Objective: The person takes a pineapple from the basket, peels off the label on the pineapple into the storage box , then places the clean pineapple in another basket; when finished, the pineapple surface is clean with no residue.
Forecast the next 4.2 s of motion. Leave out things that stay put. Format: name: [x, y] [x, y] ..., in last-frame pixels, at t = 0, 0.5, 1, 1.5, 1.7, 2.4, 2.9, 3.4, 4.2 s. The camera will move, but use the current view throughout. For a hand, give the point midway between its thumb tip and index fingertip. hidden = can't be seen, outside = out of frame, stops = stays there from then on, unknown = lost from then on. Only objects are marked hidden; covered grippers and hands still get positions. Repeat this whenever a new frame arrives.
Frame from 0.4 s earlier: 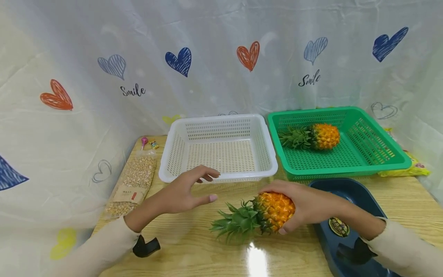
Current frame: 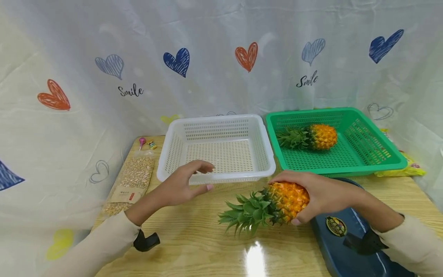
orange pineapple with green crown: [279, 203] [295, 182] [307, 163] [316, 153] [319, 150] [327, 144] [333, 141] stops
right hand: [279, 202] [294, 180] [306, 162] [315, 152] [318, 149] [326, 141] [332, 136] stops

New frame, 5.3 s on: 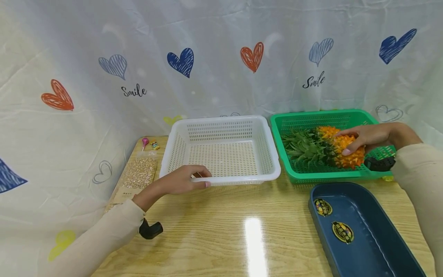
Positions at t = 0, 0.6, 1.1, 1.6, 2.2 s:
right hand: [339, 143] [337, 147] [335, 151] [334, 151] [338, 145]

